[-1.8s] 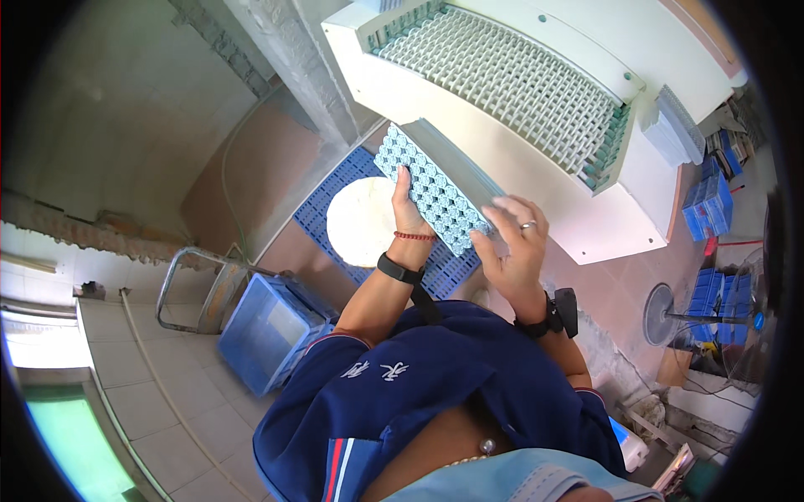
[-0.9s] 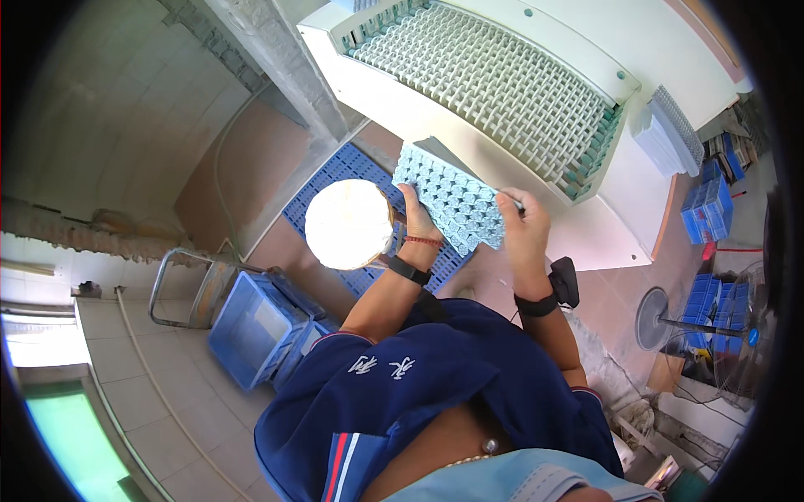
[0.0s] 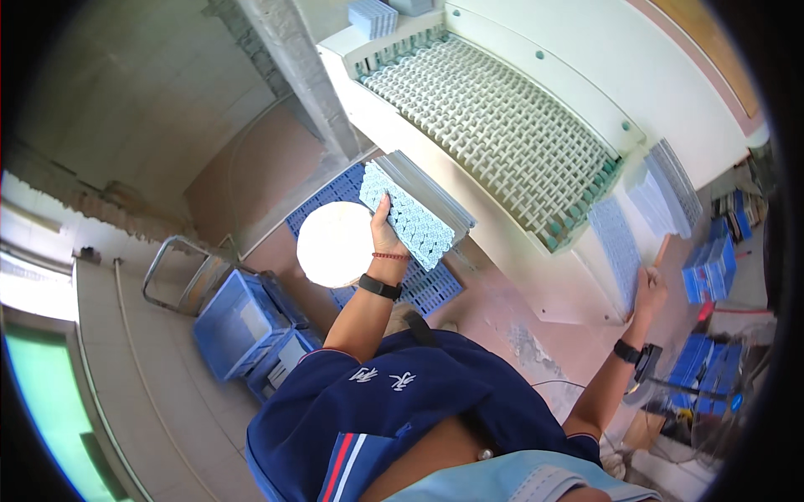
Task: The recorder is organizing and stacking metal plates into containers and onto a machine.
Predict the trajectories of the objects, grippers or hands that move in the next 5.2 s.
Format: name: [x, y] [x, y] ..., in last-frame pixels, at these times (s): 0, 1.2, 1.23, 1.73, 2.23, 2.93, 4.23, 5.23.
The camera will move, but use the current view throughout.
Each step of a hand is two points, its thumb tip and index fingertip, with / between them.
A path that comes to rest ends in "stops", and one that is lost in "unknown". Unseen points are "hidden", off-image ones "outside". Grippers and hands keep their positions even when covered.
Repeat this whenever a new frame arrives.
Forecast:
stack of light blue perforated plates: [415, 211] [343, 48] [343, 49] [462, 16] stops
thin light blue perforated plate: [617, 248] [610, 172] stops
stack of light blue perforated plates: hidden hidden hidden hidden hidden [293, 281] [312, 273] [309, 273]
left hand: [383, 196]/[398, 183] [337, 18]/[341, 28] [337, 19]/[339, 30] [293, 39]/[296, 49] [289, 306]/[285, 295] [358, 428]/[360, 428] [186, 487]/[168, 491] [193, 501]/outside
right hand: [645, 269]/[651, 269] [659, 404]/[648, 423] [659, 402]/[649, 421] [677, 383]/[675, 387] [638, 313]/[633, 320] [513, 273]/[516, 279] [320, 286]/[330, 280] [314, 292]/[326, 274]

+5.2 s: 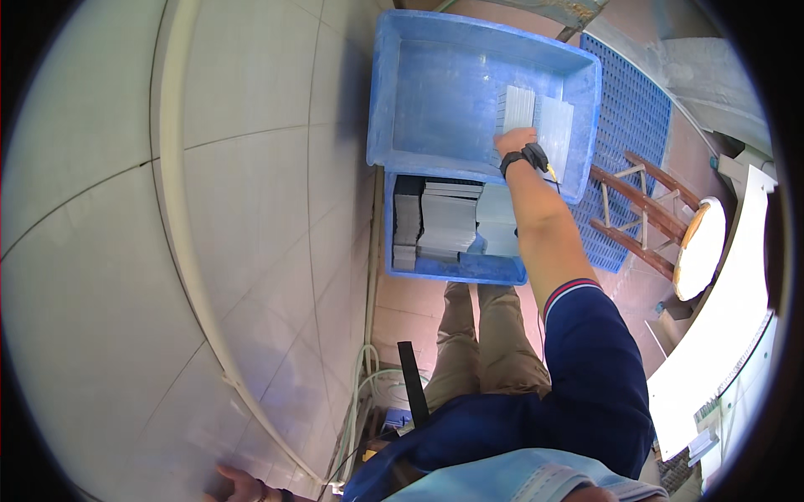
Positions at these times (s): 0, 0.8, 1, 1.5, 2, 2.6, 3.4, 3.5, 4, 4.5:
stack of light blue perforated plates: [518, 115] [565, 302] [591, 408] [617, 448] [685, 461] [693, 443] stops
left hand: [213, 463]/[203, 495] [213, 463]/[196, 488] [336, 481]/[300, 484] [643, 422]/[651, 408] [706, 439]/[708, 430] [710, 427]/[720, 404] [725, 398]/[723, 387] [727, 391]/[724, 383] [730, 376]/[725, 372] [726, 374]/[722, 373]
right hand: [495, 135]/[529, 135] [569, 310]/[550, 258] [586, 404]/[582, 368] [613, 455]/[619, 426] [666, 475]/[677, 458] [681, 455]/[681, 444] [691, 433]/[687, 437] [692, 433]/[688, 437] [689, 445]/[685, 449] [694, 443]/[708, 441]

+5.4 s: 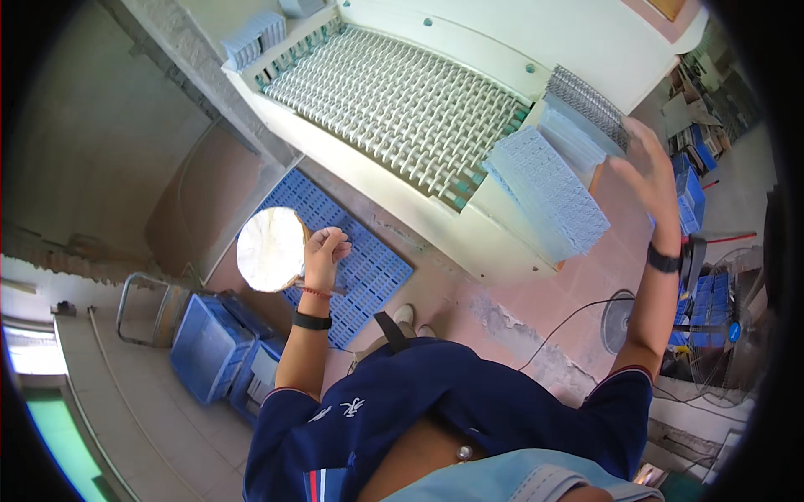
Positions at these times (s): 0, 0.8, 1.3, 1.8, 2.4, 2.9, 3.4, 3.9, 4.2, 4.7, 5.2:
stack of light blue perforated plates: hidden hidden hidden [211, 346] [230, 329] [236, 327] [220, 334] [189, 404] [210, 430] [208, 394] [468, 297]
left hand: [334, 231]/[339, 233] [284, 415]/[288, 414] outside outside outside outside outside [185, 482]/[175, 486] [179, 436]/[187, 423] [175, 404]/[177, 390] [222, 383]/[223, 365]
right hand: [614, 163]/[626, 121] [369, 351]/[369, 348] [277, 408]/[280, 405] [229, 366]/[237, 361] [238, 341]/[244, 334] [244, 336]/[248, 330] [222, 340]/[228, 334] [192, 409]/[194, 404] [213, 437]/[210, 429] [234, 419]/[226, 395] [518, 350]/[509, 314]

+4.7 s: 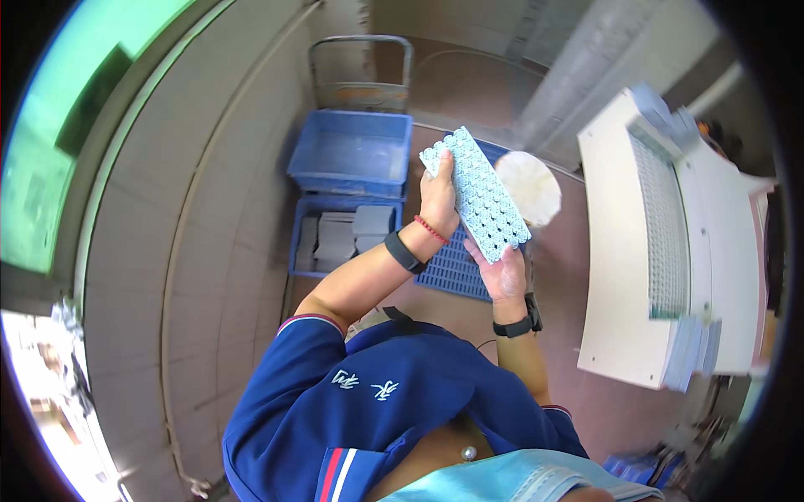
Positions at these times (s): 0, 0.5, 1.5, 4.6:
stack of light blue perforated plates: [476, 195] [680, 355] [698, 348] [698, 348]
left hand: [452, 152]/[466, 152] [542, 220]/[539, 210] [432, 209]/[432, 210] [298, 162]/[278, 149]
right hand: [517, 248]/[501, 220] [671, 390]/[672, 375] [711, 370]/[698, 375] [360, 177]/[358, 172]

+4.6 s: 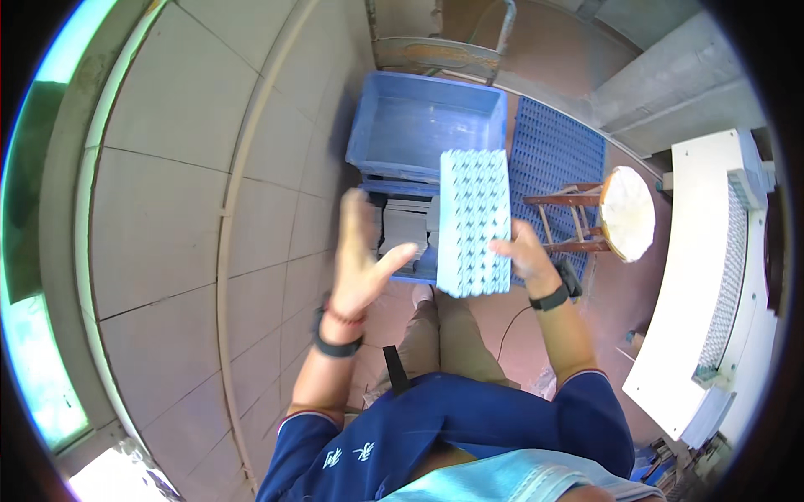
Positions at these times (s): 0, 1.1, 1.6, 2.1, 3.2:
stack of light blue perforated plates: [475, 223] hidden [719, 427] stops
blue plastic crate: [428, 128] [428, 128] [428, 128] [428, 128] [473, 232]
left hand: [411, 248]/[361, 196] [681, 327]/[682, 316] [638, 280]/[633, 271] [469, 212]/[462, 219] [461, 278]/[459, 277]

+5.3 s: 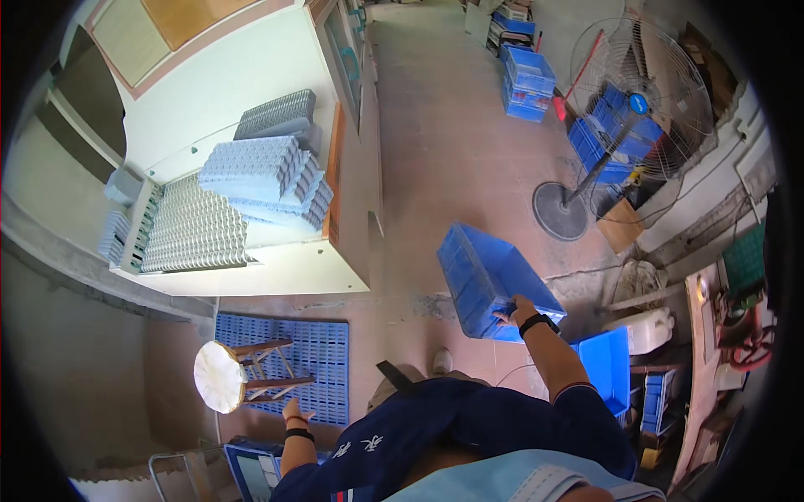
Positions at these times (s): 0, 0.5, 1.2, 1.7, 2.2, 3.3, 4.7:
blue plastic crate: [498, 284] [499, 175] [516, 87] [507, 53] [534, 38] [544, 51] hidden
left hand: [319, 408]/[305, 395] [258, 364]/[241, 369] [305, 247]/[285, 251] [388, 175]/[375, 178] [407, 136]/[395, 140] [437, 115]/[434, 122] [512, 192]/[513, 198]
right hand: [519, 298]/[517, 307] [512, 184]/[505, 192] [521, 103]/[518, 112] [521, 77]/[519, 81] [548, 66]/[549, 69] [552, 74]/[552, 80] [422, 131]/[423, 133]

